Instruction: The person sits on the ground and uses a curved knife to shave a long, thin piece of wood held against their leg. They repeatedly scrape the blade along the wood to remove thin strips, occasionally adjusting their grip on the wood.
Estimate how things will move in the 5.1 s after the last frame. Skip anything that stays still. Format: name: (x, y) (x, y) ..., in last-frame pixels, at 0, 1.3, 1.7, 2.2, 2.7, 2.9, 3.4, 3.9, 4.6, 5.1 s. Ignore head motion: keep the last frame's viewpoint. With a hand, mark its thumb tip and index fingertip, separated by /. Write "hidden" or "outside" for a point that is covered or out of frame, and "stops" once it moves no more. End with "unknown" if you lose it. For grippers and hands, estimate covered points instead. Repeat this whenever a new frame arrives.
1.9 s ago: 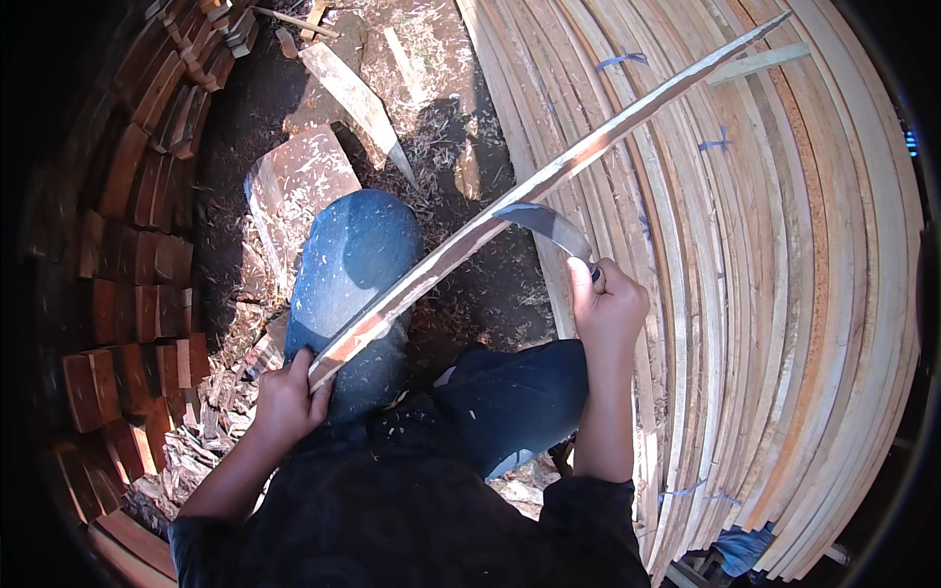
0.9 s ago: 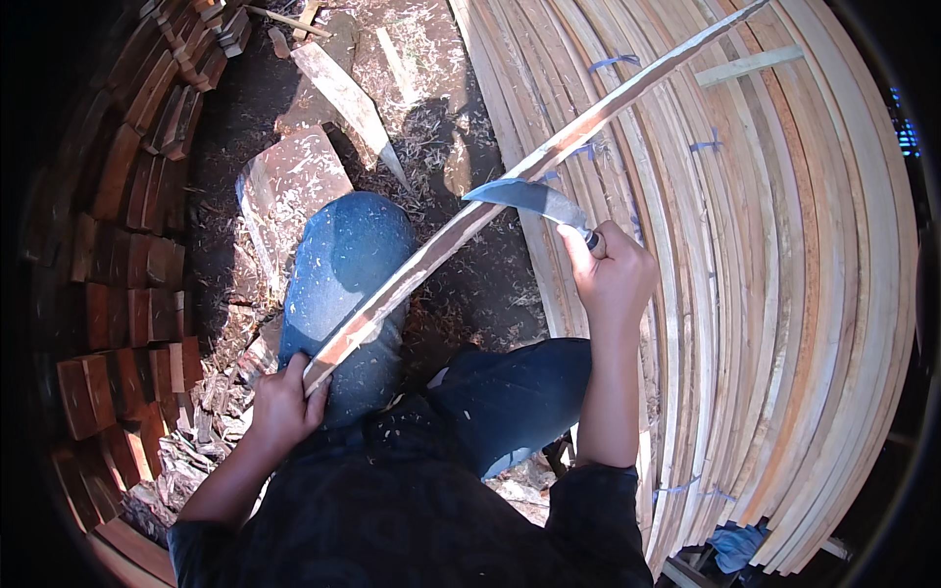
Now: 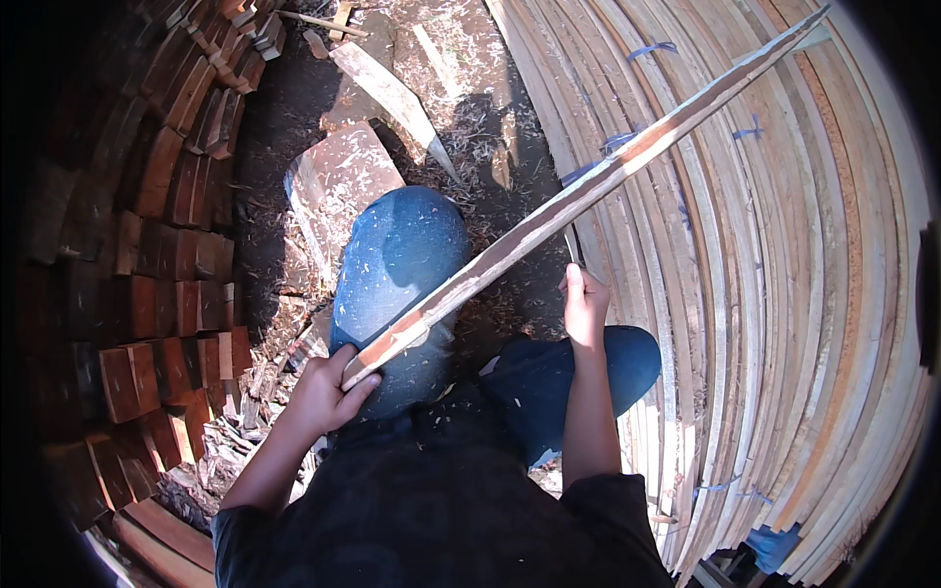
long thin wooden stick: (529, 232) (509, 216) (514, 204) (497, 191) (513, 187) (508, 191) (516, 204) (527, 203) (561, 203) (520, 176)
curved knife: (572, 245) (578, 239) (725, 172) (554, 209) (600, 180) (586, 183) (586, 207) (762, 159) (740, 149) (611, 152)
right hand: (567, 264)/(568, 292) (582, 264)/(606, 292) (706, 192)/(692, 223) (565, 233)/(595, 260) (605, 203)/(622, 237) (608, 202)/(631, 235) (607, 229)/(633, 258) (749, 183)/(739, 231) (737, 177)/(730, 220) (622, 174)/(652, 204)

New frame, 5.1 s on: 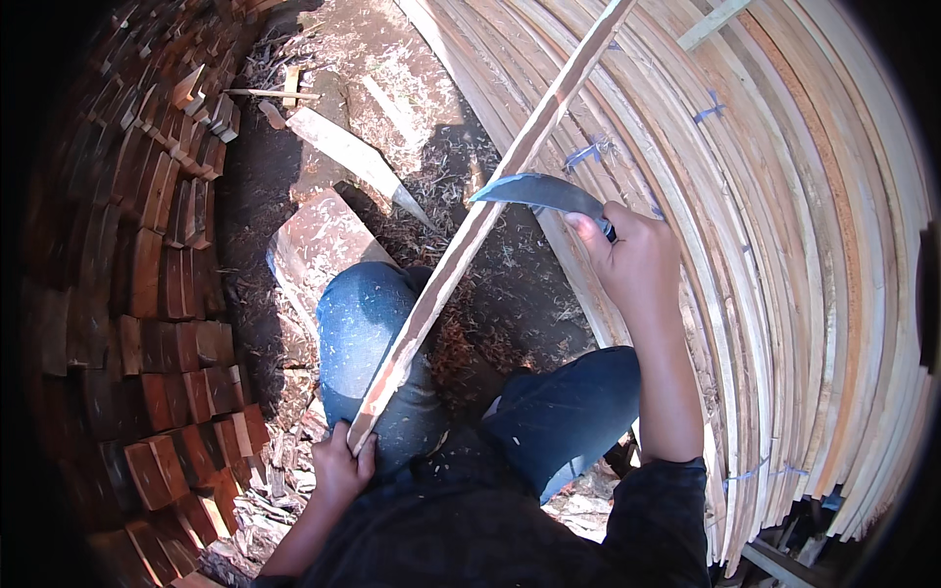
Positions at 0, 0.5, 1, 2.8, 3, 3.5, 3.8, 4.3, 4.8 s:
long thin wooden stick: (478, 225) (493, 215) (505, 219) (472, 289) (473, 286) (447, 304) (472, 280) (455, 291) (492, 283)
curved knife: (551, 193) (612, 133) (588, 169) (494, 316) (499, 318) (488, 283) (718, 194) (499, 288) (656, 160)
left hand: (370, 436)/(355, 437) (375, 436)/(357, 435) (371, 436)/(354, 436) (392, 430)/(369, 423) (389, 432)/(367, 423) (397, 431)/(374, 430) (388, 430)/(367, 426) (389, 432)/(369, 429) (392, 441)/(371, 430)
right hand: (565, 216)/(607, 234) (606, 170)/(638, 189) (608, 183)/(631, 215) (507, 345)/(523, 356) (509, 342)/(530, 351) (499, 299)/(540, 304) (711, 219)/(707, 267) (512, 313)/(551, 325) (661, 191)/(666, 239)

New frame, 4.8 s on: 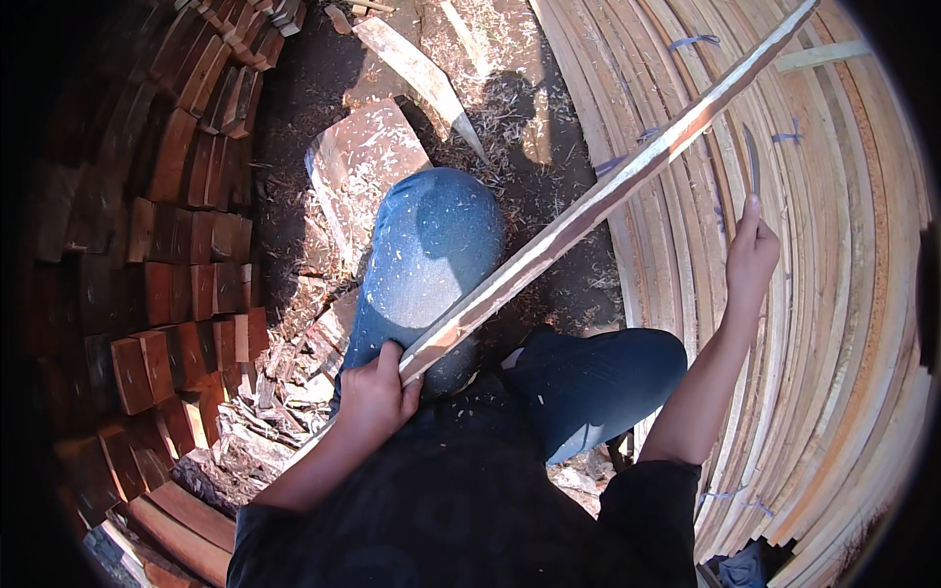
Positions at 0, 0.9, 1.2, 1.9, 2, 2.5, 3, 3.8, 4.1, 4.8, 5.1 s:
long thin wooden stick: (566, 229) (536, 231) (544, 224) (525, 235) (525, 234) (535, 221) (539, 220) (537, 227) (540, 242) (540, 261) (532, 260)
curved knife: (754, 165) (754, 180) (672, 253) (582, 243) (582, 241) (754, 148) (598, 292) (599, 307) (735, 240) (513, 305) (612, 255)
left hand: (416, 374)/(396, 357) (416, 370)/(400, 360) (417, 370)/(408, 360) (418, 367)/(398, 358) (419, 367)/(399, 359) (423, 365)/(403, 357) (421, 362)/(400, 360) (426, 368)/(423, 349) (427, 370)/(410, 363) (410, 373)/(395, 363) (408, 376)/(394, 361)
right hand: (752, 195)/(742, 242) (745, 205)/(724, 249) (671, 270)/(661, 310) (591, 274)/(617, 293) (593, 273)/(622, 292) (743, 182)/(722, 229) (574, 318)/(568, 335) (563, 387)/(573, 353) (694, 314)/(689, 272) (562, 357)/(554, 321) (601, 336)/(600, 298)

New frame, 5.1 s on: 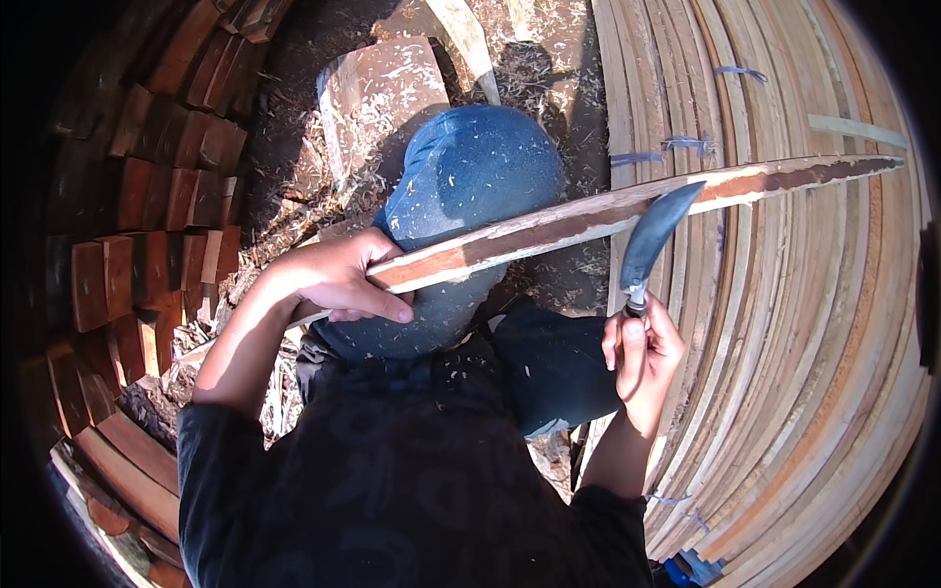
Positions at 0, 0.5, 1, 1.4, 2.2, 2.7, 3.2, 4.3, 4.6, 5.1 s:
long thin wooden stick: (566, 225) (552, 232) (564, 214) (555, 187) (545, 203) (533, 209) (526, 208) (543, 204) (557, 197) (555, 207)
curved knife: (648, 240) (564, 260) (615, 275) (593, 272) (536, 259) (547, 254) (556, 237) (604, 205) (700, 223) (591, 221)
left hand: (409, 322)/(393, 303) (406, 316)/(392, 308) (400, 297)/(372, 303) (382, 289)/(362, 263) (451, 319)/(448, 288) (435, 365)/(444, 291) (445, 319)/(436, 291) (439, 319)/(425, 298) (439, 321)/(423, 299) (449, 321)/(427, 298)
right hand: (623, 316)/(627, 278) (587, 318)/(584, 286) (595, 326)/(584, 303) (568, 332)/(561, 318) (550, 311)/(564, 304) (563, 287)/(586, 311) (573, 260)/(607, 290) (620, 226)/(640, 258) (697, 251)/(683, 288) (603, 247)/(629, 275)

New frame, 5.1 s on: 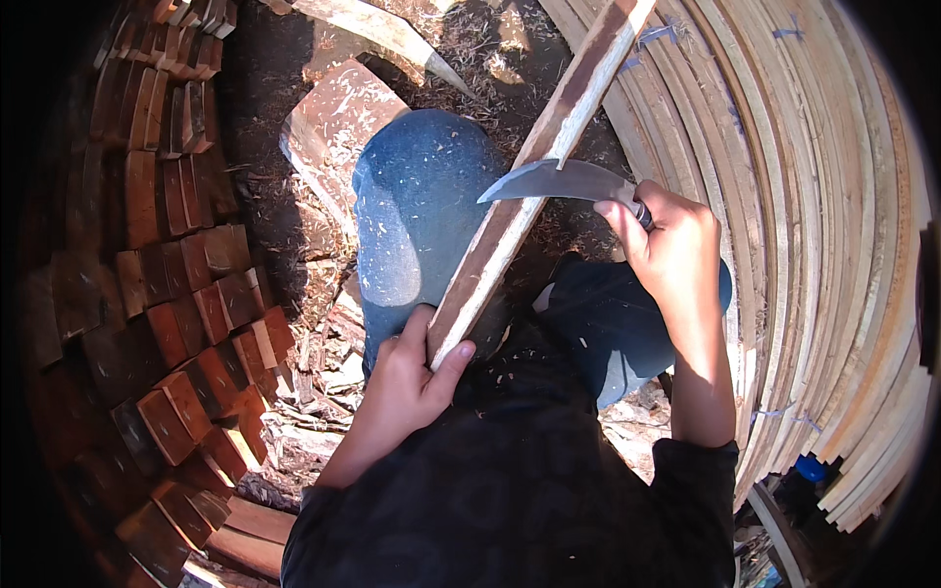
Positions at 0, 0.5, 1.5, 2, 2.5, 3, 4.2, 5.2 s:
long thin wooden stick: (529, 179) (554, 158) (545, 158) (475, 158) (513, 161) (497, 167) (521, 168) (520, 175)
curved knife: (570, 179) (711, 162) (716, 152) (528, 194) (642, 148) (630, 63) (577, 180) (574, 182)
left hand: (469, 343)/(444, 325) (471, 346)/(444, 322) (462, 364)/(441, 323) (424, 368)/(418, 324) (428, 367)/(425, 327) (430, 365)/(417, 324) (444, 359)/(417, 346) (445, 358)/(416, 350)
right hand: (595, 204)/(638, 220) (716, 190)/(720, 231) (722, 181)/(721, 220) (553, 219)/(614, 229) (649, 182)/(663, 216) (635, 112)/(656, 161) (597, 205)/(650, 220) (594, 204)/(653, 212)

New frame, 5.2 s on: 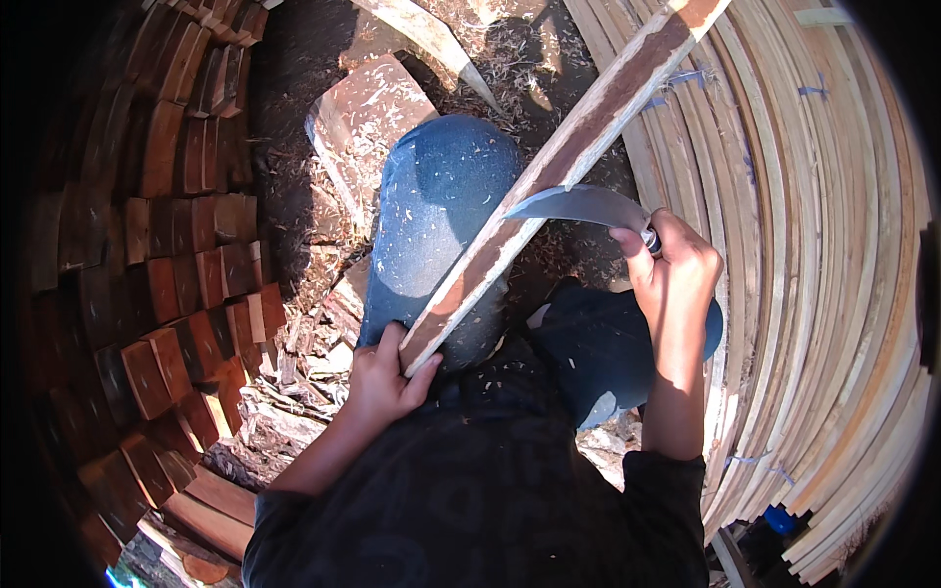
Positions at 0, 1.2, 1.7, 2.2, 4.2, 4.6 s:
long thin wooden stick: (537, 191) (549, 179) (581, 181) (574, 180) (568, 185) (585, 167)
curved knife: (588, 204) (601, 188) (696, 216) (628, 247) (612, 197) (845, 253)
right hand: (603, 227)/(658, 243) (610, 212)/(656, 232) (695, 238)/(682, 279) (615, 271)/(619, 296) (624, 227)/(663, 242) (835, 256)/(808, 291)

